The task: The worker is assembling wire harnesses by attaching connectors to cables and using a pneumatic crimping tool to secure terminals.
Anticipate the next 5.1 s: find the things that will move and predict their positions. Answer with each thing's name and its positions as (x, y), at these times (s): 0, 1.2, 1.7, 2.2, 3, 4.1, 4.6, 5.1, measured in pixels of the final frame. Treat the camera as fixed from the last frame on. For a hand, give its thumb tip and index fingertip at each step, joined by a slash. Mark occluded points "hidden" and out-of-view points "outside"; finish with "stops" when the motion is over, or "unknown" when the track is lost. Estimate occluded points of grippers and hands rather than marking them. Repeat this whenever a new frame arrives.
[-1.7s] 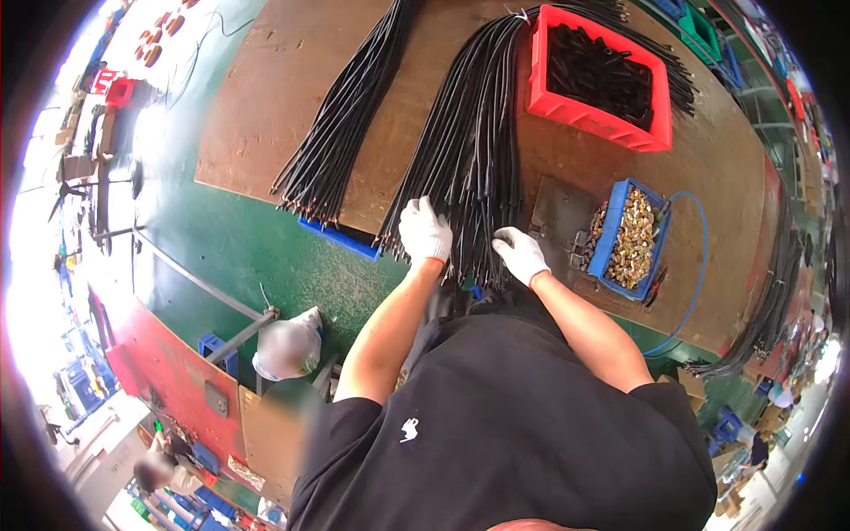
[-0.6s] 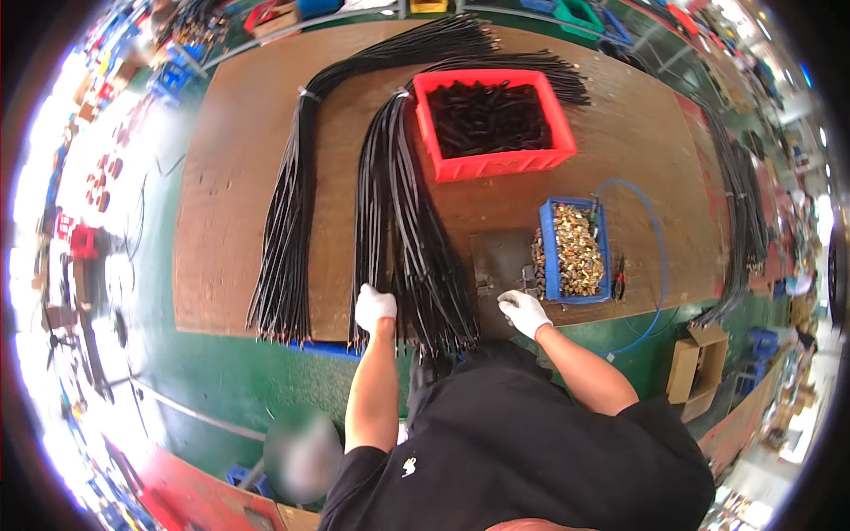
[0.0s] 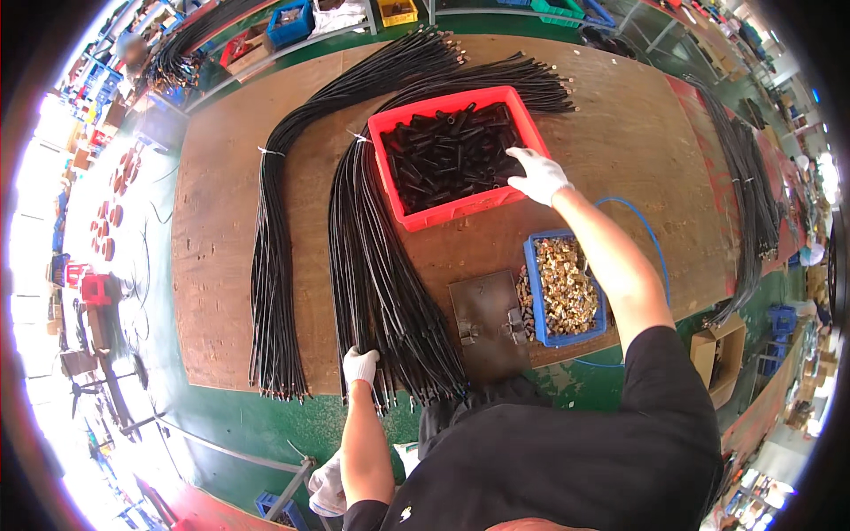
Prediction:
thick bundle of black cables: (372, 259) (368, 276) (370, 271) (371, 274) (373, 289) (382, 298) (366, 296) (368, 294)
handful of black connector sleeves: hidden (485, 142) (503, 140) (436, 296) (434, 382) (451, 417) (403, 349) (406, 378)
left hand: (378, 356)/(373, 352) (379, 364)/(372, 360) (375, 364)/(370, 358) (383, 355)/(385, 356) (392, 354)/(398, 355) (408, 354)/(409, 348) (377, 360)/(379, 359) (387, 362)/(390, 356)
right hand: (517, 180)/(515, 149) (488, 148)/(481, 132) (498, 130)/(495, 125) (432, 289)/(423, 278) (419, 380)/(420, 374) (434, 413)/(437, 413) (386, 331)/(391, 337) (388, 378)/(393, 371)

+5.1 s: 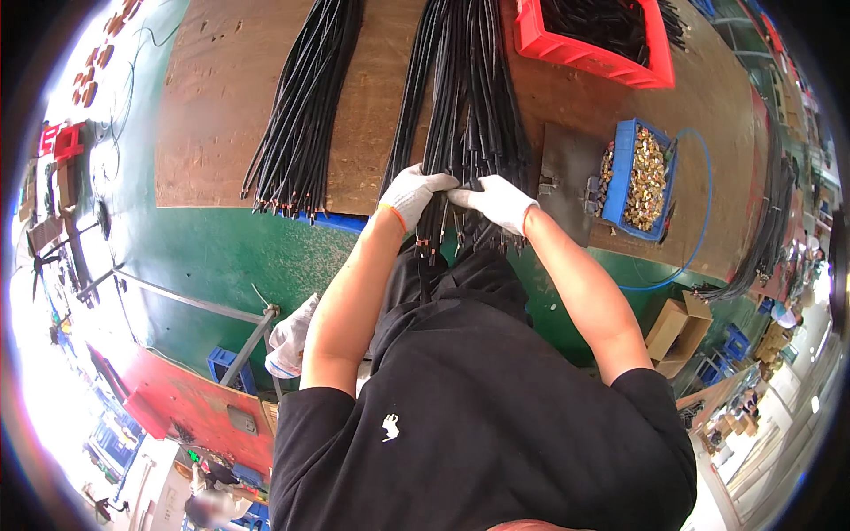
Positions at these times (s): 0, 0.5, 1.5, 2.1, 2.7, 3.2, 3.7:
handful of black connector sleeves: (471, 206) (491, 239) (490, 248) (476, 165) (473, 213) (490, 228) (482, 237)
left hand: (457, 179)/(457, 176) (458, 182)/(458, 180) (475, 184)/(472, 181) (459, 171)/(456, 181) (462, 187)/(460, 180) (448, 181)/(449, 183) (447, 180)/(448, 188)
right hand: (454, 199)/(453, 196) (477, 237)/(474, 232) (479, 244)/(477, 241) (470, 138)/(472, 144) (463, 205)/(458, 207) (481, 228)/(480, 227) (477, 246)/(475, 240)

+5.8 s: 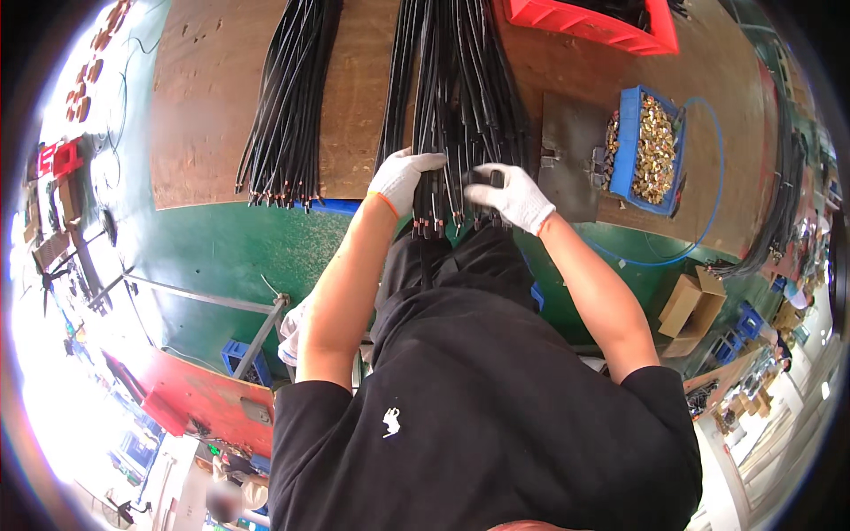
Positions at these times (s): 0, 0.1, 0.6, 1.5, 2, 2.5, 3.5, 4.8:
handful of black connector sleeves: (483, 196) (479, 210) (483, 236) (453, 114) (480, 177) (475, 203) (446, 184) (473, 208)
left hand: (445, 155)/(447, 154) (452, 158)/(451, 156) (454, 159)/(451, 154) (422, 153)/(420, 160) (438, 148)/(438, 154) (432, 149)/(426, 151) (438, 148)/(433, 154) (445, 153)/(442, 151)
right hand: (470, 186)/(467, 176) (471, 226)/(468, 208) (474, 256)/(473, 236) (436, 105)/(446, 112) (478, 170)/(469, 169) (468, 203)/(465, 202) (435, 189)/(438, 189) (467, 222)/(461, 202)

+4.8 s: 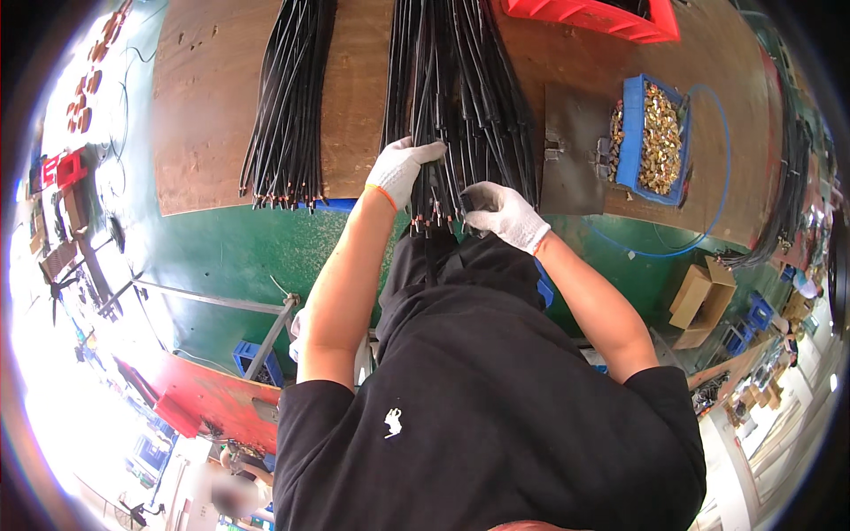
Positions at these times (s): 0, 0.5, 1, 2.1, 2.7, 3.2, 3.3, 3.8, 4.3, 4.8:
thick bundle of black cables: (449, 74) (453, 78) (450, 74) (445, 56) stops
handful of black connector sleeves: (477, 203) (482, 230) (483, 230) hidden hidden hidden hidden hidden hidden hidden
left hand: (446, 149)/(444, 147) (451, 144)/(447, 145) (451, 148)/(448, 147) (431, 152)/(430, 148) (436, 152)/(434, 165) (444, 149)/(443, 164) (445, 149)/(444, 164) (444, 153)/(444, 165) (447, 158)/(448, 172) (440, 152)/(441, 166)
right hand: (471, 218)/(464, 198) (482, 246)/(475, 221) (483, 244)/(474, 222) (568, 67)/(567, 60) outside outside outside outside outside outside

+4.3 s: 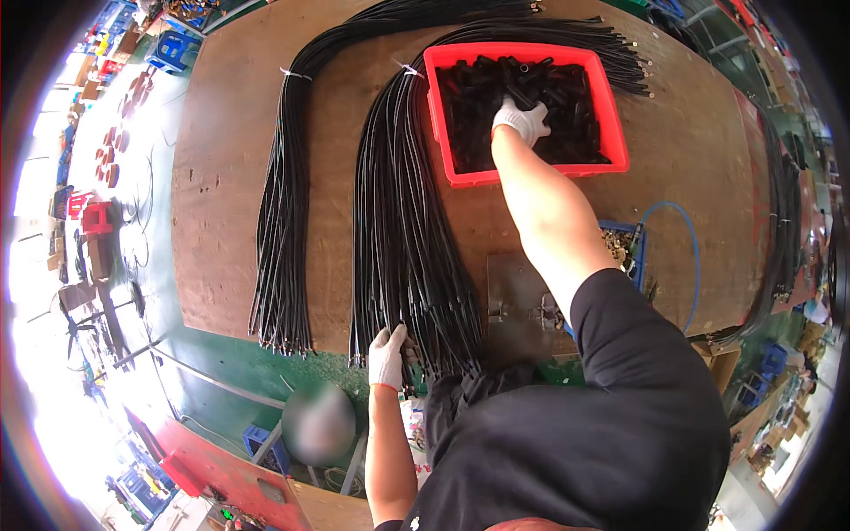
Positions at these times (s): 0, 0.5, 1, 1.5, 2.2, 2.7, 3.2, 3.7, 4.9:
thick bundle of black cables: (401, 223) (400, 227) (398, 239) (394, 249) (394, 246) (398, 249) (395, 249) (397, 266) (399, 251)
handful of black connector sleeves: (525, 101) (540, 108) (460, 253) (451, 314) (437, 308) (451, 320) (452, 324) (467, 379) (436, 352)
left hand: (406, 328)/(407, 339) (399, 324)/(401, 334) (407, 309)/(416, 322) (422, 318)/(426, 316) (419, 312)/(429, 310) (424, 315)/(427, 319) (416, 316)/(426, 320) (423, 321)/(424, 322) (415, 330)/(412, 324)
right hand: (513, 101)/(542, 105) (535, 96)/(538, 89) (474, 264)/(466, 253) (446, 316)/(443, 304) (430, 313)/(429, 307) (449, 322)/(449, 318) (447, 335)/(448, 326) (461, 392)/(459, 374) (428, 341)/(425, 345)

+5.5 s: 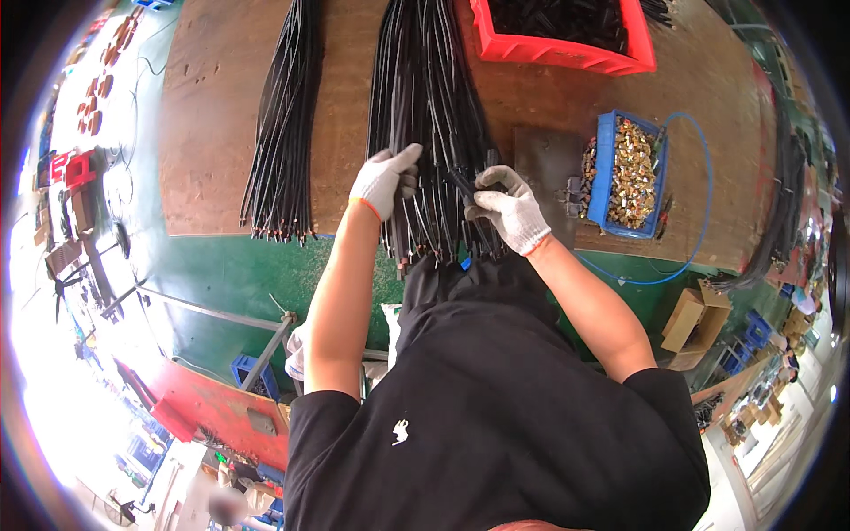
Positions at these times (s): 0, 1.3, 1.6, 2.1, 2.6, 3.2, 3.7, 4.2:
handful of black connector sleeves: (467, 186) (499, 236) (517, 254) (508, 246) hidden hidden hidden hidden
left hand: (420, 153)/(412, 151) (442, 176)/(440, 183) (449, 171)/(448, 178) (459, 172)/(455, 175) (457, 183)/(455, 182) (430, 139)/(396, 115) (405, 155)/(409, 159) (422, 169)/(424, 173)
right hand: (484, 195)/(486, 180) (493, 245)/(492, 231) (511, 264)/(511, 251) (504, 253)/(509, 241) (456, 204)/(461, 198) (471, 238)/(475, 223) (469, 239)/(469, 227) (507, 296)/(498, 282)

